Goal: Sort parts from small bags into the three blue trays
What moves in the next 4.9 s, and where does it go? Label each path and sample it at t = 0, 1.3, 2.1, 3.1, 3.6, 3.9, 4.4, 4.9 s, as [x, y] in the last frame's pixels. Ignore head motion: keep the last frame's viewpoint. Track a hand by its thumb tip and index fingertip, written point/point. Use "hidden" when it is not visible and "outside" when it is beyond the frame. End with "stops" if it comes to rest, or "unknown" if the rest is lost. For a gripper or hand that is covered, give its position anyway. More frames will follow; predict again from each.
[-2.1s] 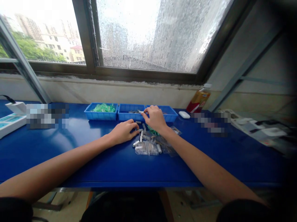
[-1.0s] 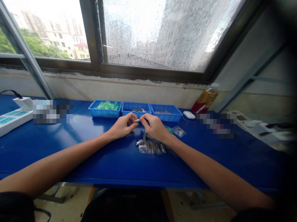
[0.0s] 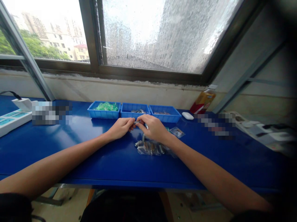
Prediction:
small clear plastic bag: hidden hidden hidden [132, 122] [134, 118] [134, 114] [152, 106] hidden
left hand: [135, 118]/[134, 128] [133, 122]/[131, 131] [132, 119]/[130, 128] [130, 122]/[133, 122] [133, 115]/[135, 122] [132, 118]/[132, 120] [133, 126]/[136, 119] [130, 126]/[131, 126]
right hand: [137, 123]/[138, 122] [136, 128]/[134, 126] [136, 125]/[136, 123] [137, 117]/[138, 126] [140, 119]/[138, 122] [137, 120]/[135, 121] [155, 107]/[151, 105] [136, 127]/[135, 121]

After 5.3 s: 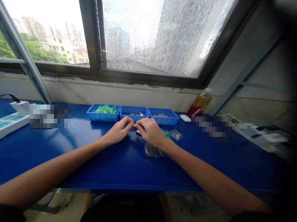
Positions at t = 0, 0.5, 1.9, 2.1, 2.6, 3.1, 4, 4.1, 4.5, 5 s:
silver metal cylinder: [138, 133] [138, 133] hidden hidden hidden hidden [136, 131] [136, 127] [136, 123] [136, 123]
left hand: [134, 123]/[133, 125] [132, 121]/[132, 128] [135, 124]/[134, 124] [133, 122]/[131, 128] [134, 124]/[134, 125] [135, 119]/[135, 126] [134, 130]/[135, 131] [134, 127]/[135, 129] [138, 125]/[139, 123] [136, 122]/[136, 124]

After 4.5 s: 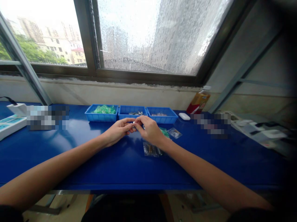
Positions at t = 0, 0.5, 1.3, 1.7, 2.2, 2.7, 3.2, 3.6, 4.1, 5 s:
pile of small bags and parts: [155, 149] [155, 149] [155, 149] [155, 149] [155, 149] [155, 149] [137, 141] [129, 139] [129, 142] [129, 142]
silver metal cylinder: [134, 123] [133, 123] [132, 122] [132, 120] [143, 111] hidden hidden hidden hidden hidden
left hand: [135, 124]/[137, 122] [134, 122]/[134, 123] [132, 118]/[131, 124] [133, 122]/[132, 122] [135, 129]/[137, 127] [141, 142]/[142, 127] [130, 150]/[136, 131] [122, 141]/[128, 126] [123, 134]/[126, 133] [124, 130]/[128, 129]
right hand: [135, 124]/[136, 124] [135, 122]/[137, 129] [135, 123]/[135, 124] [135, 122]/[135, 124] [144, 111]/[145, 116] [161, 137]/[159, 119] [137, 152]/[135, 129] [133, 138]/[130, 120] [135, 133]/[134, 126] [134, 121]/[132, 130]

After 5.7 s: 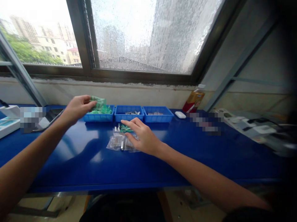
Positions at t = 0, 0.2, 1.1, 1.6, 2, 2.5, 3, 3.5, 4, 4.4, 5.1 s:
right hand: [128, 133]/[121, 121] [129, 132]/[124, 122] [133, 126]/[133, 125] [131, 129]/[128, 130] [129, 129]/[128, 123] [129, 126]/[129, 127] [128, 125]/[128, 127] [134, 126]/[132, 126] [130, 128]/[130, 125] [136, 125]/[131, 122] [156, 110]/[153, 102]

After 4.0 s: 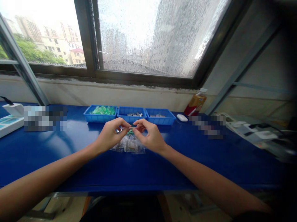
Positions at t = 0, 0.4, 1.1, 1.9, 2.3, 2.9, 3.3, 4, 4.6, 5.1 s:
silver metal cylinder: hidden hidden [118, 130] [119, 125] [126, 128] [128, 127] [131, 124] [137, 115] hidden hidden
small clear plastic bag: hidden hidden hidden hidden hidden hidden hidden [121, 122] [129, 126] [130, 126]
left hand: [129, 128]/[130, 129] [126, 125]/[129, 127] [117, 126]/[123, 125] [116, 125]/[117, 126] [125, 124]/[123, 133] [127, 129]/[127, 131] [127, 129]/[125, 133] [118, 120]/[117, 122] [124, 126]/[127, 129] [127, 128]/[128, 125]
right hand: [134, 130]/[133, 127] [140, 127]/[135, 123] [159, 112]/[156, 105] [134, 131]/[129, 123] [129, 131]/[126, 130] [130, 128]/[131, 129] [134, 125]/[133, 125] [139, 117]/[139, 117] [133, 126]/[131, 124] [138, 129]/[129, 125]

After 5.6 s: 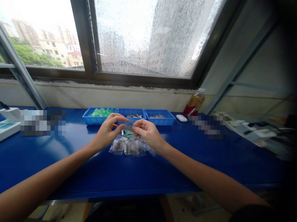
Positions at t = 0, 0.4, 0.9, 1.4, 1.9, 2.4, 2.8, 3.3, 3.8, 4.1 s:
small clear plastic bag: [129, 129] [129, 129] [155, 104] hidden hidden hidden hidden hidden hidden hidden
silver metal cylinder: hidden hidden hidden [122, 131] [131, 132] [130, 130] [137, 118] hidden hidden hidden
silver metal cylinder: hidden hidden hidden hidden hidden hidden hidden [120, 132] [129, 131] [129, 131]
left hand: [124, 124]/[127, 122] [128, 124]/[126, 129] [120, 125]/[124, 124] [120, 130]/[121, 130] [129, 130]/[130, 134] [127, 130]/[127, 132] [122, 129]/[127, 128] [119, 131]/[119, 132] [127, 130]/[128, 132] [126, 129]/[127, 131]
right hand: [132, 127]/[134, 126] [137, 131]/[132, 133] [160, 108]/[157, 106] [139, 127]/[137, 124] [130, 134]/[131, 133] [130, 135]/[131, 127] [139, 119]/[140, 122] [134, 125]/[134, 121] [129, 133]/[131, 132] [129, 134]/[131, 133]

